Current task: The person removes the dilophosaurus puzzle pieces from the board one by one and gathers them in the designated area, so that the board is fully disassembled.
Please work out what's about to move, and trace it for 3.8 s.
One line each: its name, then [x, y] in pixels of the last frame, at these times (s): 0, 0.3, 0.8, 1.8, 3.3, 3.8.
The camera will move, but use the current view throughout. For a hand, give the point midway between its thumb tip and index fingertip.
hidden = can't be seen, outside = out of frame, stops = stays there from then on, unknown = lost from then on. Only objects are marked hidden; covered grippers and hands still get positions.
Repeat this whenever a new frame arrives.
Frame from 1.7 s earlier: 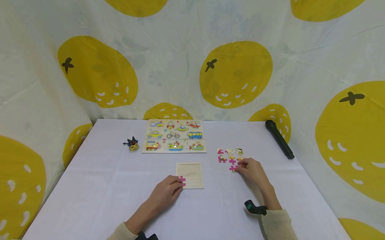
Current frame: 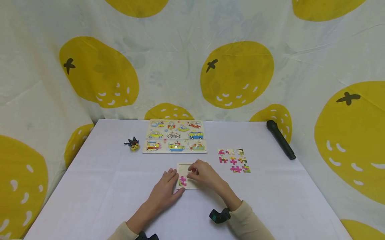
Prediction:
pink and green corner puzzle piece: [182, 182] [182, 182] [182, 182] [182, 181] [213, 168] [224, 168]
right hand: [192, 175] [188, 180] [187, 183] [186, 179] [218, 165] [230, 166]

